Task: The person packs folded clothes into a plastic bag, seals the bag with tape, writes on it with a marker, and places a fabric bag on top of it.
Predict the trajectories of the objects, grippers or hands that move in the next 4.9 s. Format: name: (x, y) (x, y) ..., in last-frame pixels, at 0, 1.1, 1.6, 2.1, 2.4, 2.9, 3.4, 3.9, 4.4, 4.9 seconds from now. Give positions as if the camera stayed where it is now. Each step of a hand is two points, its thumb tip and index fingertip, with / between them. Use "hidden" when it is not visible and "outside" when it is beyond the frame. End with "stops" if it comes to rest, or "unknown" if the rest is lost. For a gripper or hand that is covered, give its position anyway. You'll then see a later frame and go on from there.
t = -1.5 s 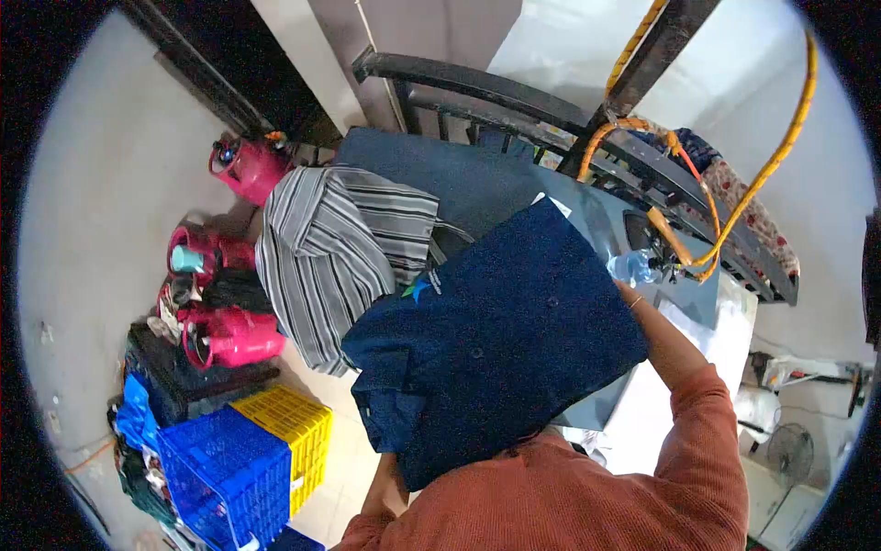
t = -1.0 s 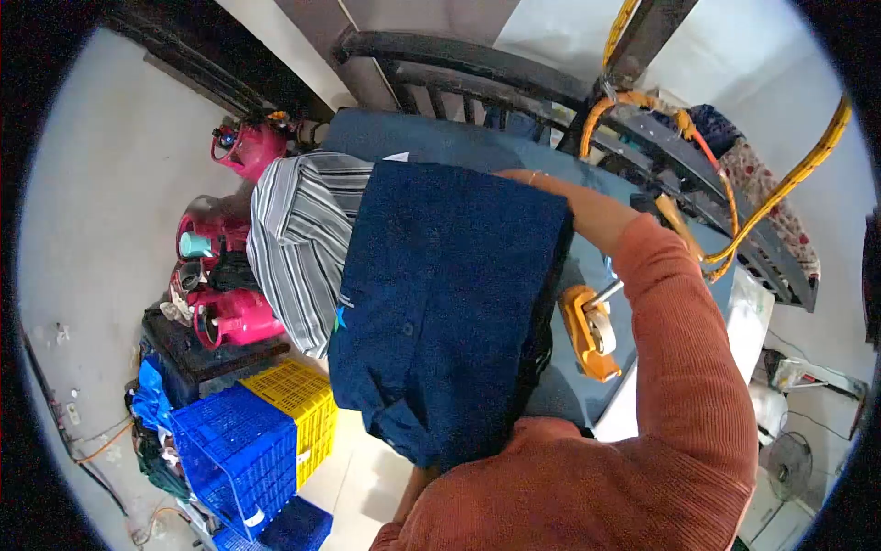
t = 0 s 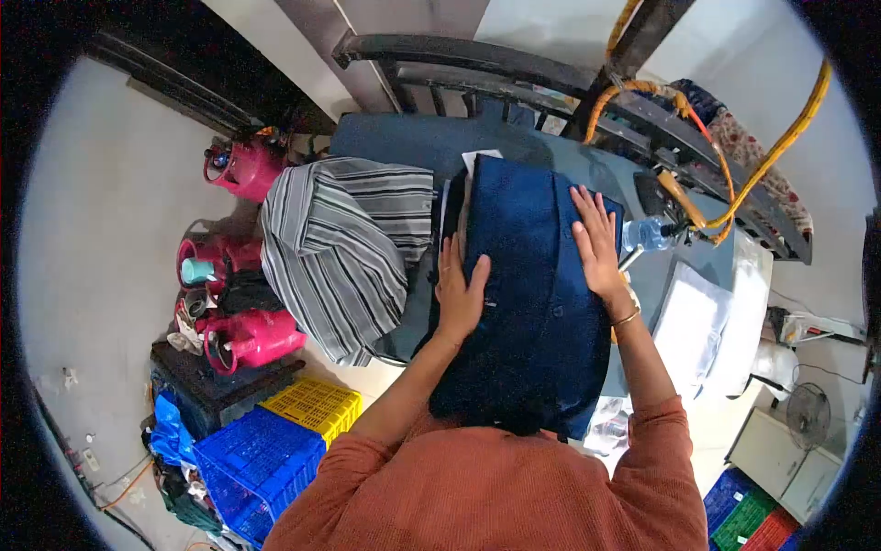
stack of folded clothes with navy shirt on top: (530, 296) (512, 299) stops
white paper receipt: (479, 160) (477, 77) (643, 302) (700, 398) (716, 417) (749, 134) outside (669, 3) stops
orange tape dispenser: (624, 292) (624, 292) (624, 292) (624, 292) (624, 292) (624, 292) (624, 292) (625, 314) (641, 327) (641, 327)
clear spray bottle: (644, 234) (644, 234) (644, 234) (644, 234) (644, 234) (644, 234) (644, 234) (644, 234) (641, 236) (703, 294)
left hand: (477, 257)/(450, 235) (510, 314)/(497, 258) (554, 239)/(561, 217) (657, 337)/(664, 314) (716, 313)/(728, 273) (726, 34)/outside outside (545, 148)/(502, 158) (403, 228)/(406, 235) (398, 311)/(423, 309)
right hand: (571, 223)/(573, 190) (531, 65)/(536, 72) (653, 292)/(654, 288) (676, 366)/(676, 360) (701, 349)/(704, 324) (687, 314)/(681, 305) (663, 312)/(663, 299) (632, 352)/(647, 327) (655, 231)/(680, 198) (754, 296)/(745, 270)

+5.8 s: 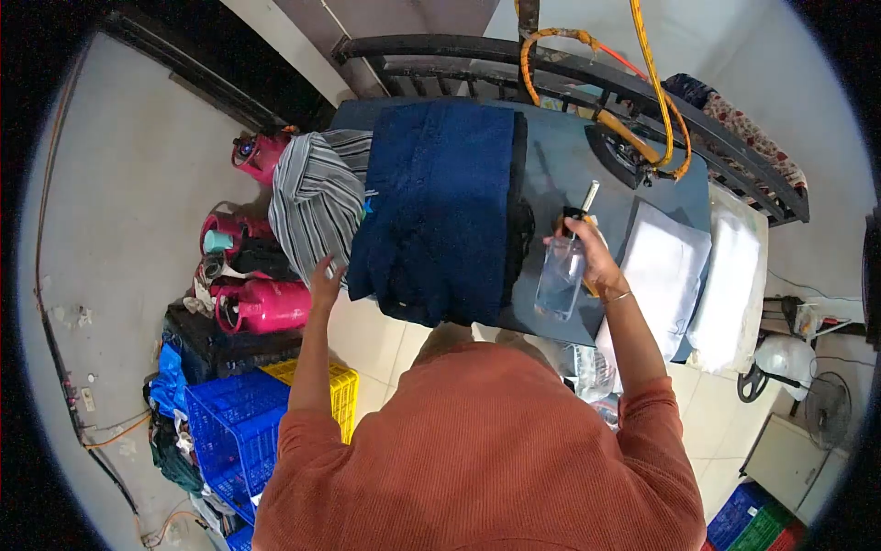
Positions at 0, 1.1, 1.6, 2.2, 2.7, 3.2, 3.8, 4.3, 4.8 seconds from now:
clear spray bottle: (562, 271) (394, 368) (350, 326) (353, 240) (340, 306) (323, 294) (392, 385) (495, 274) (573, 255)
grey striped fabric bag: (317, 200) (300, 198) (273, 238) (211, 225) (268, 151) (344, 166) (337, 156) (333, 165) (322, 201)
left hand: (341, 269)/(334, 251) (312, 183)/(315, 177) (267, 207)/(267, 200) (189, 205)/(187, 203) (222, 130)/(231, 126) (329, 166)/(331, 144) (332, 197)/(332, 175) (337, 216)/(340, 196) (358, 243)/(360, 237)
right hand: (568, 221)/(558, 228) (394, 339)/(402, 342) (351, 288)/(364, 291) (354, 202)/(371, 205) (350, 271)/(364, 275) (338, 265)/(348, 271) (419, 354)/(422, 351) (518, 203)/(511, 218) (576, 200)/(565, 215)

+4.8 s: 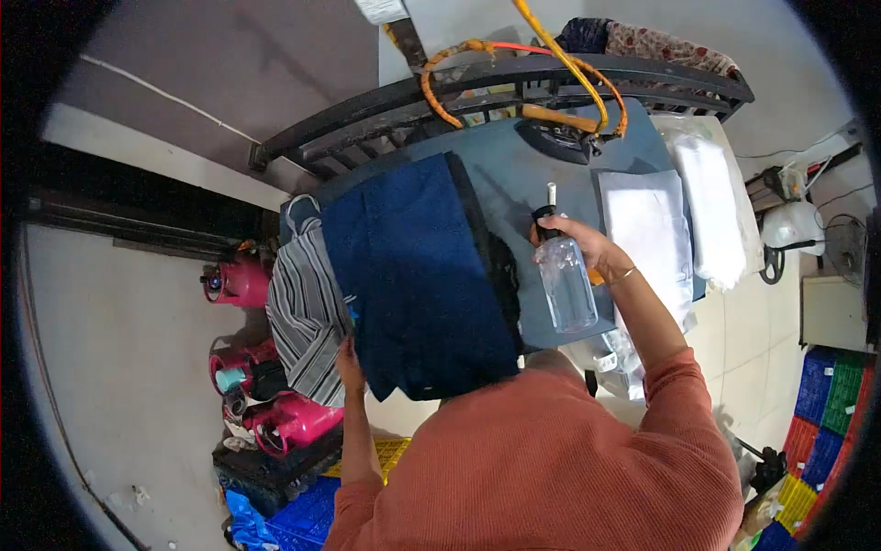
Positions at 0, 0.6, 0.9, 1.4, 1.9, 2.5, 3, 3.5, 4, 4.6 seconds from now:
stack of folded clothes with navy shirt on top: (420, 278) (420, 278) (420, 278) (420, 278) (424, 267) (420, 265) (412, 262) (429, 262) (424, 273) (424, 273)
clear spray bottle: (564, 278) (563, 170) (567, 170) (576, 169) stops
green banknote: hidden hidden hidden hidden hidden (357, 194) (357, 194) (370, 194) (345, 126) (654, 134)
left hand: (357, 342)/(357, 335) (307, 257)/(299, 254) (323, 228)/(318, 233) (356, 252)/(354, 246) (333, 203)/(332, 199) (340, 217)/(336, 210) (335, 212)/(340, 200) (350, 237)/(350, 225) (344, 235)/(341, 190) (364, 235)/(344, 198)
right hand: (544, 220)/(539, 237) (565, 146)/(570, 126) (568, 150)/(568, 121) (391, 190)/(367, 187) (373, 184)/(355, 178) (377, 209)/(359, 199) (347, 196)/(351, 189) (374, 198)/(383, 197) (362, 118)/(369, 112) (660, 152)/(663, 145)

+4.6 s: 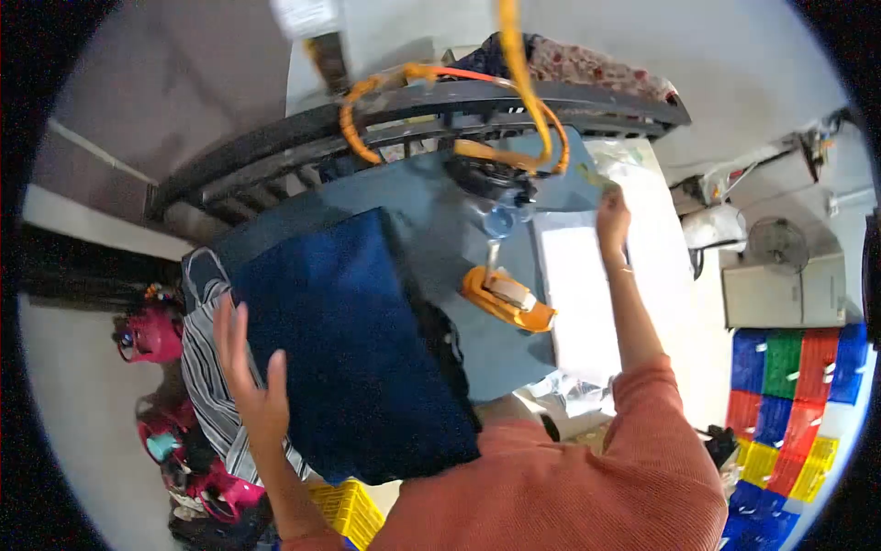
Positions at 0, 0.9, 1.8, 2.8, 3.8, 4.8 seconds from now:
green banknote: (597, 179) (539, 226) stops
flat stack of plastic bags: (578, 292) (628, 288) (592, 289) (643, 241) hidden (644, 219)
large translucent plastic bag: hidden hidden hidden (852, 210) (526, 218) (308, 429)
left hand: (279, 351)/(248, 306) (605, 301)/(601, 270) (563, 299)/(561, 288) (658, 242)/(645, 235) (340, 413)/(351, 374) (292, 480)/(286, 467)
right hand: (601, 196)/(604, 188) (656, 275)/(652, 267) (688, 319)/(677, 274) unknown

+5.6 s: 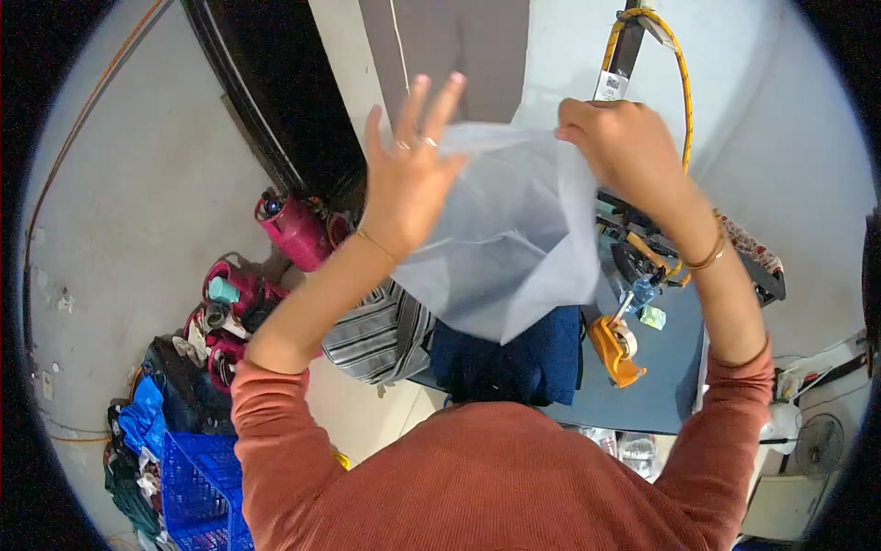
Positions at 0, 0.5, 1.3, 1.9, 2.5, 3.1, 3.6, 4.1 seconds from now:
large translucent plastic bag: (502, 227) (524, 143) (525, 148) (521, 197) (507, 191) (517, 206) (531, 195) (526, 177)
left hand: (448, 166)/(462, 146) (419, 53)/(424, 50) (468, 229)/(469, 210) (458, 240)/(459, 229) (463, 267)/(460, 242) (448, 276)/(446, 271) (465, 256)/(464, 247) (478, 215)/(478, 216)
right hand: (572, 128)/(574, 123) (624, 249)/(632, 226) (572, 232)/(578, 219) (514, 261)/(501, 256) (535, 234)/(540, 237) (566, 276)/(566, 273) (579, 304)/(580, 298) (523, 196)/(524, 181)

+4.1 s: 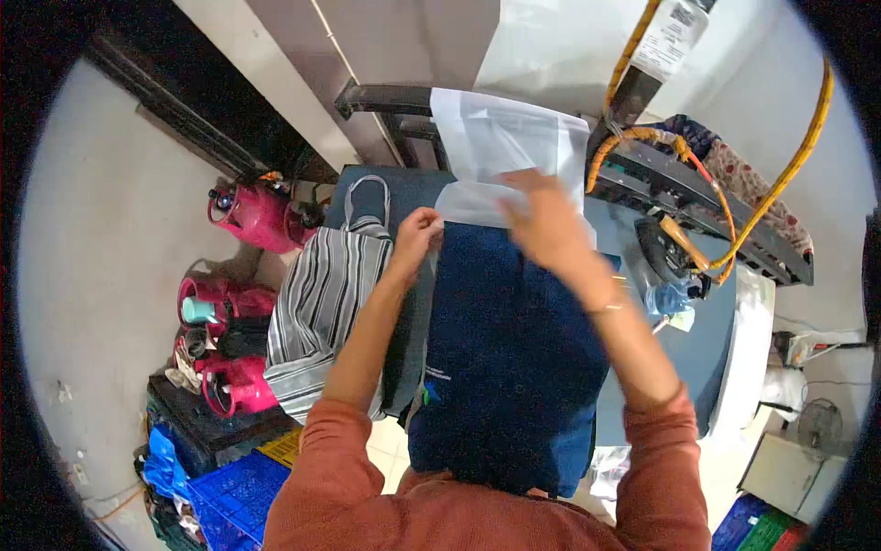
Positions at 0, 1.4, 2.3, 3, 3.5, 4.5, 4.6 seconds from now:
stack of folded clothes with navy shirt on top: (509, 358) (509, 358) (516, 381) (503, 351) stops
large translucent plastic bag: (512, 158) (551, 204) (551, 212) (528, 223) (521, 220) (513, 245) (510, 252)
left hand: (442, 219)/(442, 219) (576, 337)/(586, 309) (477, 348)/(457, 306) (432, 285)/(430, 290) (441, 325)/(425, 305) (429, 290)/(424, 286) (426, 310)/(419, 306)
right hand: (508, 206)/(509, 176) (595, 310)/(600, 312) (598, 346)/(613, 320) (598, 328)/(597, 321) (598, 336)/(599, 326) (576, 337)/(581, 328) (565, 375)/(570, 365)

